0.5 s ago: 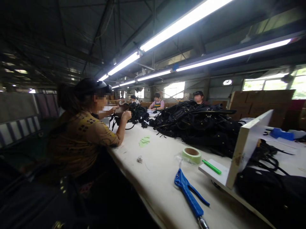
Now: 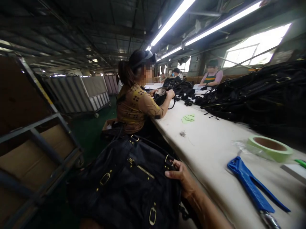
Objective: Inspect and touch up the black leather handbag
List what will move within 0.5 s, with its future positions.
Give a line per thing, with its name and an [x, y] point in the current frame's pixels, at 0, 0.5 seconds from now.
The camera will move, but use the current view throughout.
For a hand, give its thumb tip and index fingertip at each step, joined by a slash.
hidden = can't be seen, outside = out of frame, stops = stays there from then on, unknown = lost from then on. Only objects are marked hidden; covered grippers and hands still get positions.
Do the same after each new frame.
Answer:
black leather handbag: [130, 184] [134, 197]

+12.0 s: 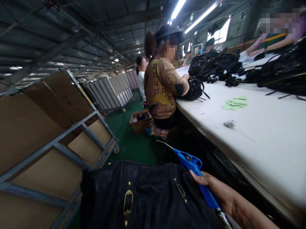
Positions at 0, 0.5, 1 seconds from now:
blue air blow gun: [195, 173] [197, 174] [189, 173]
right hand: [189, 167]/[186, 175] [195, 191]/[197, 183] [190, 194]/[189, 184]

